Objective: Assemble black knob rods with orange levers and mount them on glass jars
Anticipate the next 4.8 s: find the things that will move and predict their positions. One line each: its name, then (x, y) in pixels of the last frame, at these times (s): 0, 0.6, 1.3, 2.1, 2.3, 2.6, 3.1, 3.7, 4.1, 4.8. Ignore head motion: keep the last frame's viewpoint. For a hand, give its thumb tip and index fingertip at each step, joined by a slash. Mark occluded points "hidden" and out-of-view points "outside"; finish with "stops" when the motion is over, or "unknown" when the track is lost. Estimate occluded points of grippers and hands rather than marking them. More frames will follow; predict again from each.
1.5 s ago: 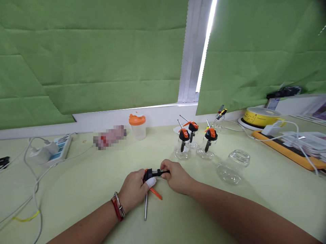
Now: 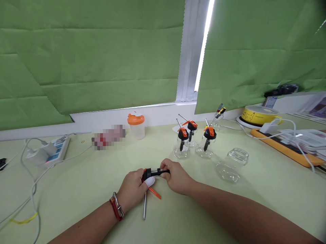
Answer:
black knob with metal rod: (147, 174) (148, 174) (148, 174) (148, 174) (148, 174) (148, 174) (148, 174) (146, 174) (140, 170) (141, 169)
orange lever: (154, 192) (155, 193) (155, 192) (155, 192) (155, 192) (155, 193) (155, 193) (154, 193) (146, 186) (150, 184)
black tube with spring: (163, 171) (163, 172) (163, 171) (163, 171) (163, 171) (163, 172) (163, 171) (163, 171) (172, 167) (180, 162)
small metal pin: (154, 170) (155, 170) (155, 170) (155, 170) (154, 169) (155, 170) (155, 170) (154, 171) (147, 165) (147, 164)
left hand: (152, 177)/(147, 182) (152, 177)/(147, 182) (153, 177)/(147, 182) (153, 177)/(146, 183) (152, 176)/(146, 182) (153, 177)/(147, 183) (153, 177)/(146, 183) (151, 176)/(145, 181) (144, 172)/(138, 179) (146, 171)/(137, 179)
right hand: (164, 174)/(161, 170) (163, 175)/(161, 170) (164, 175)/(162, 170) (164, 174)/(162, 170) (163, 175)/(161, 171) (163, 175)/(162, 171) (163, 175)/(162, 170) (163, 174)/(162, 172) (171, 172)/(170, 170) (176, 164)/(179, 168)

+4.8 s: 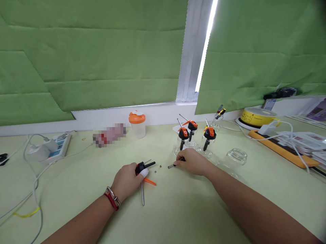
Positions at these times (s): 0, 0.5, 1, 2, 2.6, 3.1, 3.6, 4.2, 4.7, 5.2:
black knob with metal rod: (141, 167) (141, 167) (141, 166) (141, 167) (141, 166) (141, 166) (140, 167) (148, 172) (154, 185) (158, 197)
orange lever: (150, 182) (149, 182) (149, 181) (149, 181) (149, 181) (149, 181) (148, 182) (143, 193) (141, 205) (147, 197)
black tube with spring: (179, 161) (181, 162) (181, 163) (182, 161) (178, 160) (171, 164) hidden hidden hidden (173, 164)
small metal pin: (148, 161) (148, 161) (148, 161) (148, 161) (148, 161) (148, 161) (147, 161) (155, 172) (155, 174) (154, 175)
left hand: (146, 169)/(138, 176) (146, 169)/(137, 176) (146, 169)/(137, 177) (146, 169)/(137, 176) (146, 169)/(137, 176) (146, 169)/(137, 176) (145, 169)/(138, 176) (148, 177)/(147, 178) (151, 192)/(155, 191) (154, 207)/(160, 198)
right hand: (176, 162)/(179, 166) (182, 165)/(185, 163) (183, 165)/(186, 164) (186, 165)/(184, 162) (181, 162)/(177, 158) (173, 165)/(172, 166) (167, 174)/(157, 171) (161, 172)/(161, 178) (158, 176)/(161, 178) (157, 182)/(166, 192)

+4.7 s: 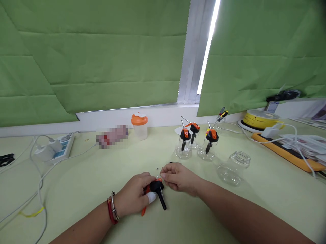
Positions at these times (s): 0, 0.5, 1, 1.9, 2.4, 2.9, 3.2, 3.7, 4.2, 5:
black knob with metal rod: (157, 187) (161, 198) (155, 182) (147, 164) (147, 170) (164, 153) (154, 169) (126, 164) (122, 198) (116, 173)
orange lever: (145, 207) (150, 198) (139, 193) (137, 180) (143, 187) (139, 182) (141, 182) (137, 179) stops
black knob rod with orange lever: (185, 135) (185, 135) (185, 135) (185, 135) (185, 135) (185, 135) (185, 135) (185, 135) (187, 133) (148, 197)
clear glass jar: (183, 150) (183, 150) (183, 150) (183, 150) (183, 150) (183, 150) (183, 150) (183, 151) (184, 154) outside
black tube with spring: (183, 146) (183, 146) (183, 146) (183, 146) (183, 146) (183, 146) (183, 146) (184, 148) (184, 150) (143, 241)
left hand: (154, 194)/(158, 192) (157, 209)/(163, 200) (152, 183)/(157, 181) (146, 168)/(147, 169) (150, 175)/(146, 172) (144, 165)/(141, 170) (142, 166)/(141, 160) (129, 165)/(129, 163) (137, 168)/(139, 157) (147, 221)/(161, 193)
right hand: (160, 177)/(163, 180) (160, 184)/(169, 194) (162, 181)/(158, 190) (156, 182)/(163, 187) (154, 183)/(160, 181) (171, 155)/(175, 164) (162, 169)/(168, 177) (180, 138)/(182, 128) (179, 142)/(186, 124) (174, 169)/(174, 185)

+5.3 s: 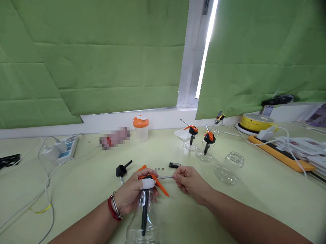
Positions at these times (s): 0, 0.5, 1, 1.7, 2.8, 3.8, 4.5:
black knob rod with orange lever: (148, 182) (146, 180) (146, 179) (138, 173) (138, 177) (141, 179) (142, 179)
clear glass jar: (144, 221) (143, 218) (143, 216) (141, 209) (163, 195) (164, 185) (165, 185)
black tube with spring: (144, 220) (144, 215) (143, 214) (141, 203) (160, 190) (161, 181) (162, 182)
left hand: (155, 183)/(157, 176) (154, 181)/(155, 176) (153, 180)/(154, 176) (145, 168)/(145, 166) (144, 167)/(144, 170) (144, 164)/(142, 177) (146, 165)/(143, 178)
right hand: (171, 175)/(175, 179) (174, 167)/(175, 177) (172, 169)/(173, 177) (169, 175)/(167, 181) (173, 191)/(166, 188) (177, 209)/(171, 169) (176, 207)/(169, 168)

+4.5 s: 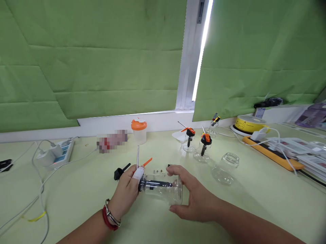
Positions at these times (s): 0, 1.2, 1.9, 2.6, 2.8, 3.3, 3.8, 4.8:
black knob rod with orange lever: (141, 182) (132, 171) (135, 173) (143, 180) (150, 189) (149, 195) (152, 190) (151, 189)
clear glass jar: (164, 187) (179, 149) (188, 155) (196, 152) stops
black tube with spring: (161, 184) (151, 162) (155, 167) (164, 178) (167, 193) (167, 191) (165, 187) (165, 186)
left hand: (145, 167)/(142, 180) (133, 161)/(135, 167) (137, 163)/(136, 171) (149, 169)/(148, 176) (147, 173)/(147, 165) (157, 198)/(155, 192) (159, 193)/(159, 198) (157, 191)/(158, 196)
right hand: (175, 208)/(168, 170) (178, 160)/(182, 147) (188, 164)/(191, 153) (178, 181)/(173, 166) (177, 196)/(164, 185) (166, 192)/(165, 196) (166, 191)/(161, 183) (166, 190)/(164, 186)

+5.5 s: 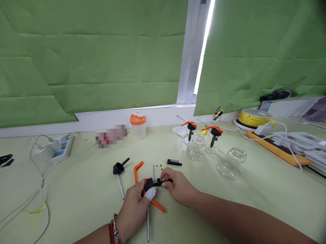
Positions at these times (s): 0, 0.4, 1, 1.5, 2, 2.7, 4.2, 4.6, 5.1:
black knob rod with orange lever: (149, 184) (148, 184) (148, 183) (147, 183) (148, 183) (154, 187) stops
black tube with spring: (164, 181) (164, 181) (164, 180) (164, 180) (172, 175) (180, 164) (175, 171) (176, 168) (176, 168)
left hand: (155, 187)/(157, 192) (155, 187)/(157, 191) (155, 186)/(157, 190) (155, 186)/(155, 192) (154, 185)/(154, 183) (158, 191)/(158, 188) (159, 192)/(158, 188) (160, 194)/(158, 186) (158, 192)/(162, 182)
right hand: (165, 185)/(162, 181) (165, 184)/(162, 181) (165, 183)/(162, 179) (166, 183)/(164, 179) (170, 178)/(169, 178) (176, 162)/(177, 167) (173, 177)/(173, 171) (173, 173)/(173, 171) (168, 186)/(174, 196)

